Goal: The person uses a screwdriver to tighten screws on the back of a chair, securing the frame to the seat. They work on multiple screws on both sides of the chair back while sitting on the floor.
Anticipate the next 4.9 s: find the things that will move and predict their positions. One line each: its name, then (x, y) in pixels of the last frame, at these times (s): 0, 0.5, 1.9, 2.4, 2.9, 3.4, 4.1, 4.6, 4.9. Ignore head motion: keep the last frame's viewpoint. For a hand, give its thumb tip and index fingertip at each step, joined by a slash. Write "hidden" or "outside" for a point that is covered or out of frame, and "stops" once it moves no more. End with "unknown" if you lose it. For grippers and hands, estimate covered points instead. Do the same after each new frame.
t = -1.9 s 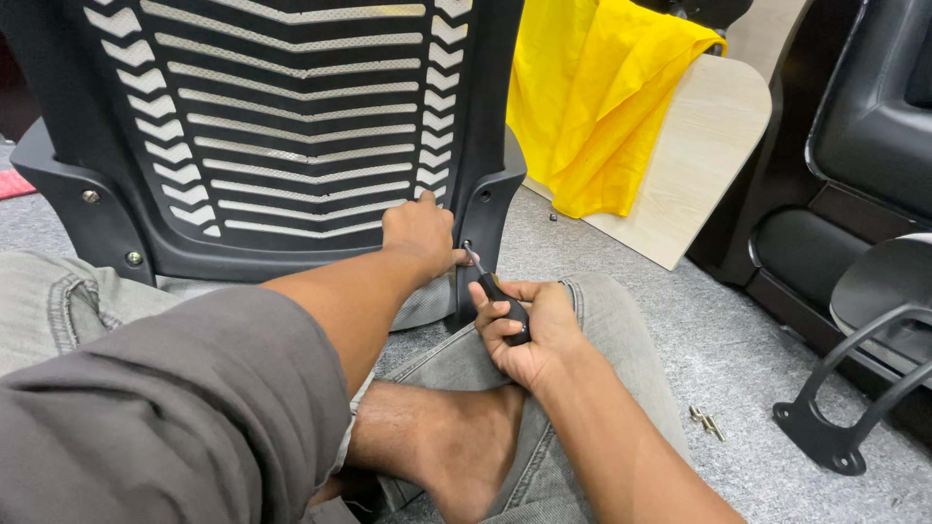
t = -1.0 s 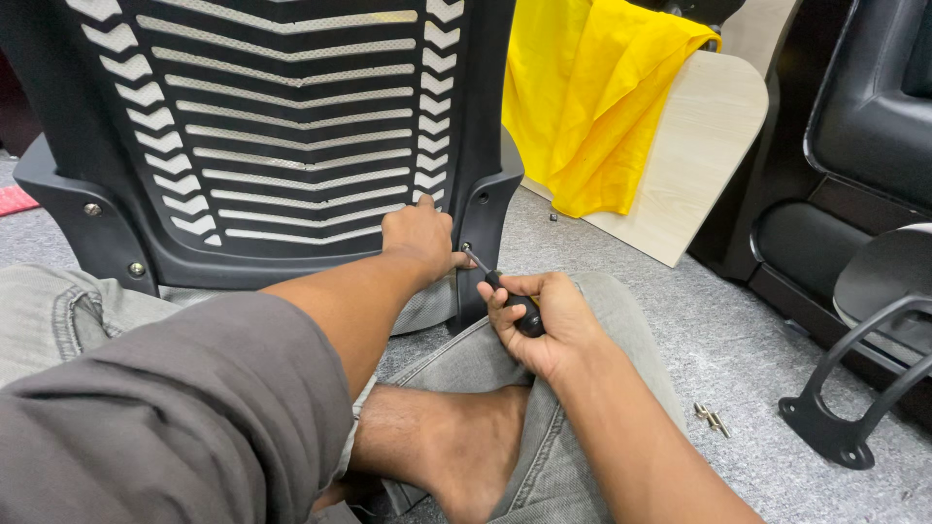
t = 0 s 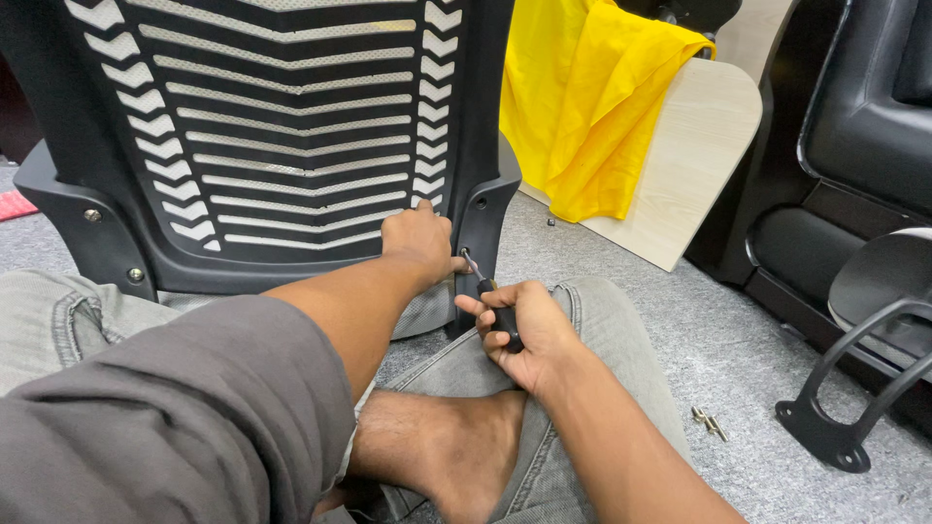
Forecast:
right hand: (489, 295)/(484, 295) (477, 318)/(485, 288) (497, 293)/(486, 285) (483, 317)/(495, 282) (512, 285)/(489, 281) (492, 309)/(489, 291) (489, 314)/(487, 272) (501, 292)/(485, 287) (483, 313)/(487, 285)

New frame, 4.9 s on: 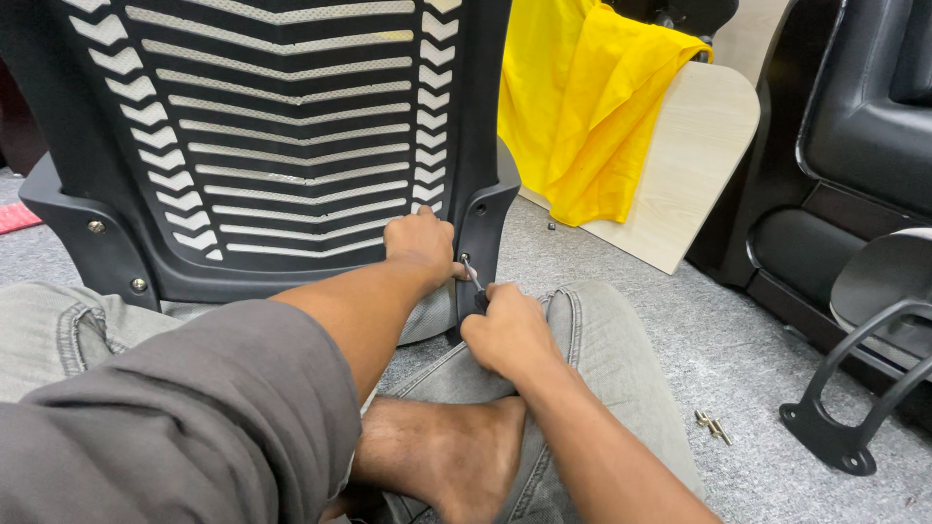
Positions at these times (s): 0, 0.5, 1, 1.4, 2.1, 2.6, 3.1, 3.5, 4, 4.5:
black-handled screwdriver: (482, 298) (488, 309) (489, 308) (495, 313) (491, 310) (484, 298) (504, 306) (484, 300) (502, 306) (504, 301)
right hand: (484, 318)/(487, 290) (484, 311)/(481, 313) (477, 307)/(473, 297) (492, 303)/(489, 307) (490, 302)/(482, 302) (491, 330)/(490, 298) (504, 298)/(493, 287) (483, 317)/(488, 274) (501, 303)/(487, 292) (504, 296)/(495, 278)

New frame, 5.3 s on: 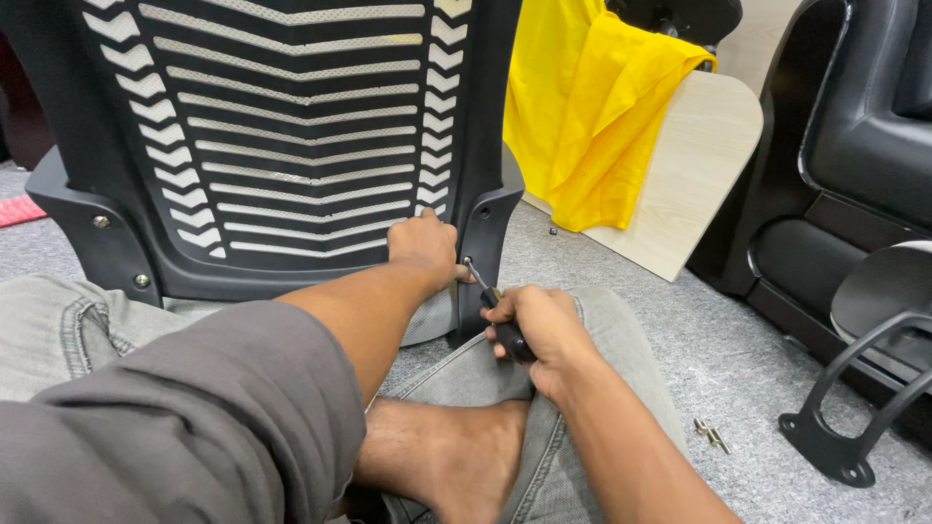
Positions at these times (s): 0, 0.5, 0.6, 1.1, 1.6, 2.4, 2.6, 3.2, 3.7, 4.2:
black-handled screwdriver: (498, 313) (483, 303) (482, 299) (501, 312) (497, 311) (492, 297) (514, 305) (490, 299) (496, 303) (504, 307)
right hand: (497, 310)/(489, 309) (487, 327)/(492, 314) (481, 328)/(490, 317) (498, 313)/(490, 310) (487, 307)/(476, 294) (506, 305)/(505, 294) (520, 295)/(523, 291) (497, 328)/(495, 292) (489, 322)/(489, 306) (501, 307)/(501, 288)

